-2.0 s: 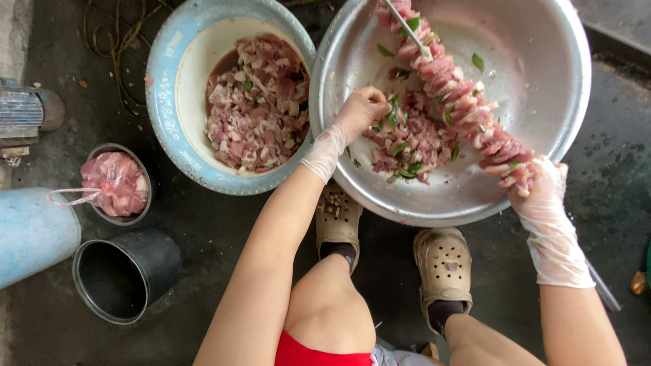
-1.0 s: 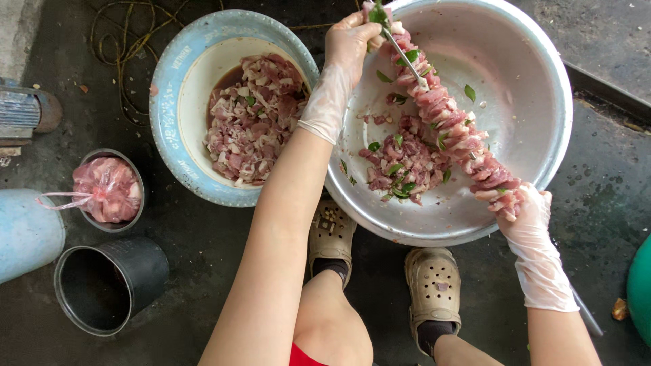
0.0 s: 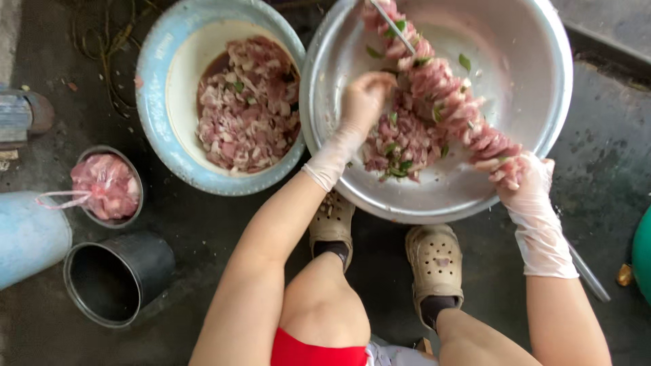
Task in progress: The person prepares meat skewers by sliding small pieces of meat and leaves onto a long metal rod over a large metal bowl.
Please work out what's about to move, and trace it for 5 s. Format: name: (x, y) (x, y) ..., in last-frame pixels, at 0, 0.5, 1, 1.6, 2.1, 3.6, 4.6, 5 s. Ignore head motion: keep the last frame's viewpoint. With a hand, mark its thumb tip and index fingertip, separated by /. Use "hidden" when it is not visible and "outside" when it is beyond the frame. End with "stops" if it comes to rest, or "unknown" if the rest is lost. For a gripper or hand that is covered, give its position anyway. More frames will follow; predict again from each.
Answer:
long metal skewer loaded with meat: (453, 102) (455, 115) (456, 114) (448, 114) (452, 109) (447, 113) stops
green leaf: (421, 62) (418, 69) (423, 66) (419, 69) (424, 68) (418, 78) (410, 78) (411, 80)
pink raw meat piece: hidden hidden (378, 97) outside (418, 51) hidden hidden hidden
fatty raw meat piece: hidden hidden hidden hidden hidden outside (377, 5) (421, 45)
left hand: (391, 94)/(401, 92) (389, 132)/(386, 129) (381, 89)/(381, 92) (365, 9)/outside (406, 62)/(415, 46) (366, 5)/outside outside (397, 42)/(407, 32)
right hand: (505, 164)/(498, 164) (494, 170)/(480, 174) (498, 167)/(483, 171) (496, 172)/(479, 175) (497, 167)/(479, 172) (493, 169)/(480, 171) (486, 174)/(488, 179) (487, 173)/(481, 178)

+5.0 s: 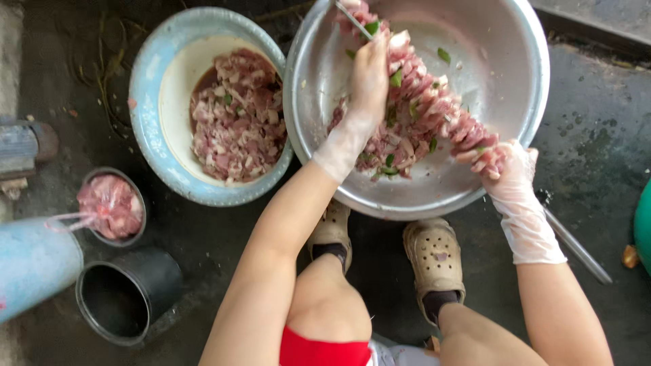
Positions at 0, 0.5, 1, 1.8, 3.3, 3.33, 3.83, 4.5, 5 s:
long metal skewer loaded with meat: (437, 106) (436, 110) (438, 113) (439, 112) (438, 109) (438, 109) (438, 111) (434, 116) (431, 118)
pink raw meat piece: hidden hidden hidden (354, 124) (328, 1) outside (361, 16) hidden hidden
left hand: (375, 43)/(384, 32) (400, 47)/(409, 71) (370, 114)/(361, 96) (354, 127)/(352, 127) (330, 15)/(332, 10) (331, 11)/(331, 7) (352, 26)/(355, 11) (387, 153)/(396, 151) (366, 128)/(365, 121)
right hand: (483, 160)/(478, 166) (480, 164)/(483, 170) (486, 158)/(475, 170) (484, 159)/(471, 167) (485, 156)/(469, 162) (485, 157)/(468, 162) (484, 164)/(475, 166) (476, 168)/(462, 167) (474, 170)/(474, 173)

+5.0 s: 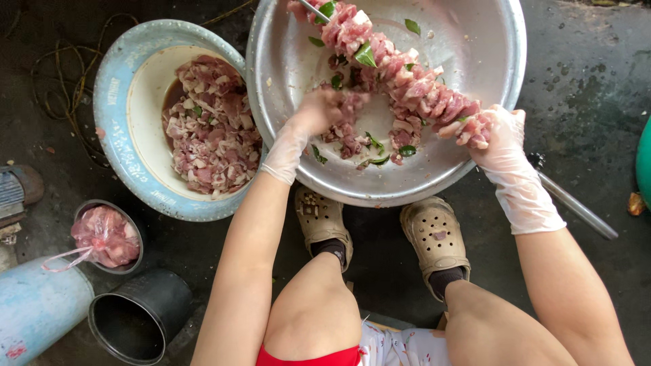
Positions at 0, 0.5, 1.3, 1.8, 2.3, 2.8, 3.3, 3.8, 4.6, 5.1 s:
long metal skewer loaded with meat: (414, 86) (418, 79) (447, 37) (426, 63) (417, 70) (417, 71) (418, 72) (415, 73) (426, 68) (428, 71)
large metal bowl: (386, 70) (387, 69) (402, 48) (389, 70) stops
green leaf: (365, 55) (378, 45) outside (390, 29) (383, 42) (386, 43) (388, 44) (383, 45) (397, 32) (399, 36)
fatty raw meat piece: hidden hidden hidden hidden (297, 8) outside outside outside outside hidden
left hand: (345, 107)/(344, 100) (270, 29)/(254, 19) (317, 39)/(302, 7) (356, 96)/(358, 96) (303, 25)/(307, 15) outside outside outside (366, 13)/(387, 24) (354, 96)/(350, 95)
right hand: (465, 136)/(466, 139) (519, 85)/(497, 96) (510, 80)/(499, 87) (484, 122)/(470, 116) (472, 133)/(466, 130) (473, 137)/(463, 130) (470, 135)/(452, 131) (473, 131)/(459, 130) (470, 130)/(456, 127) (479, 134)/(462, 132)

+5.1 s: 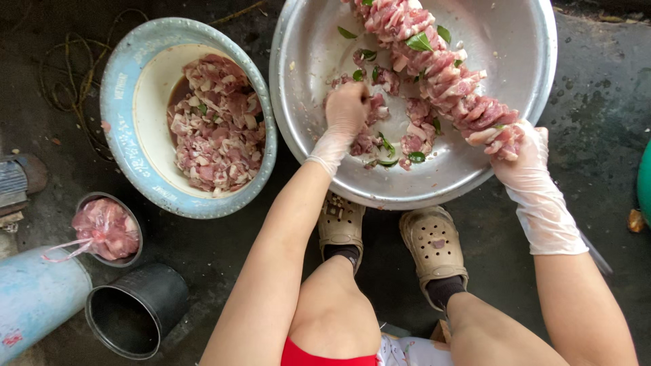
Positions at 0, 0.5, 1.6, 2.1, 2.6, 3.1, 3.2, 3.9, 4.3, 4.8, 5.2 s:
green leaf: (418, 43) (416, 43) (416, 44) (415, 45) (414, 50) (413, 45) (411, 46) (414, 49) (414, 49) (410, 53) (409, 52)
pink raw meat piece: hidden hidden (348, 44) outside outside hidden hidden hidden hidden hidden hidden
pink raw meat piece: hidden hidden hidden hidden hidden hidden hidden (341, 20) outside outside outside
left hand: (368, 100)/(364, 98) (364, 94)/(363, 85) (341, 53)/(346, 42) outside outside (375, 77)/(383, 69) (379, 98)/(381, 92) (326, 14)/(348, 17) outside outside outside

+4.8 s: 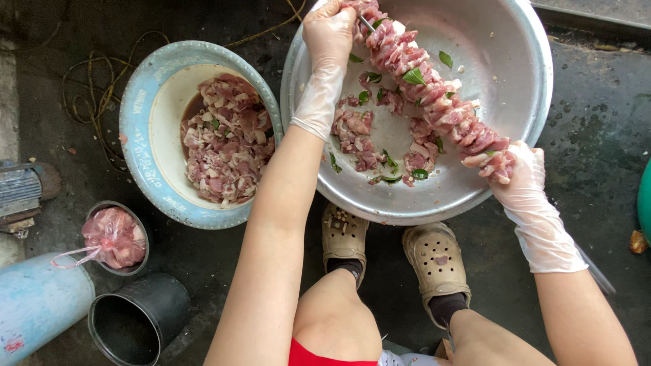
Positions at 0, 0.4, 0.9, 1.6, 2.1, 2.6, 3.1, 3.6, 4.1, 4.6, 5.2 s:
pink raw meat piece: (360, 9) (353, 11) (384, 29) hidden hidden hidden hidden hidden hidden hidden hidden
pink raw meat piece: hidden hidden hidden hidden hidden hidden hidden hidden hidden (351, 27) (358, 8)
left hand: (352, 5)/(360, 4) (342, 5)/outside (372, 18)/(383, 25) (344, 6)/(357, 12) outside/(358, 5) (372, 6)/(371, 15) (363, 29)/(367, 25) (376, 24)/(384, 18) (366, 122)/(361, 122) (340, 24)/(347, 20) (348, 6)/outside
right hand: (493, 164)/(470, 166) (488, 170)/(482, 168) (486, 169)/(484, 166) (495, 167)/(473, 167) (494, 164)/(472, 164) (488, 170)/(481, 165) (490, 169)/(492, 167) (492, 167)/(487, 167) (491, 164)/(472, 164) (493, 163)/(472, 163) (489, 168)/(484, 167)

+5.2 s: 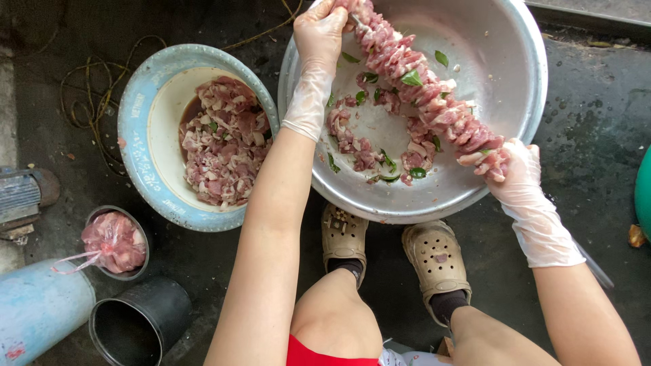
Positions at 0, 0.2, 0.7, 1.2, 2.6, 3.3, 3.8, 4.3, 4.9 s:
pink raw meat piece: (353, 8) (351, 6) (363, 20) hidden hidden hidden hidden hidden hidden
pink raw meat piece: hidden hidden hidden hidden (341, 55) (338, 2) (359, 15) (320, 9) hidden
left hand: (343, 6)/outside (344, 8)/outside outside/(355, 18) (366, 75)/(371, 83) (342, 58)/(342, 44) (332, 10)/outside (349, 25)/outside (324, 15)/outside (340, 16)/(344, 4)

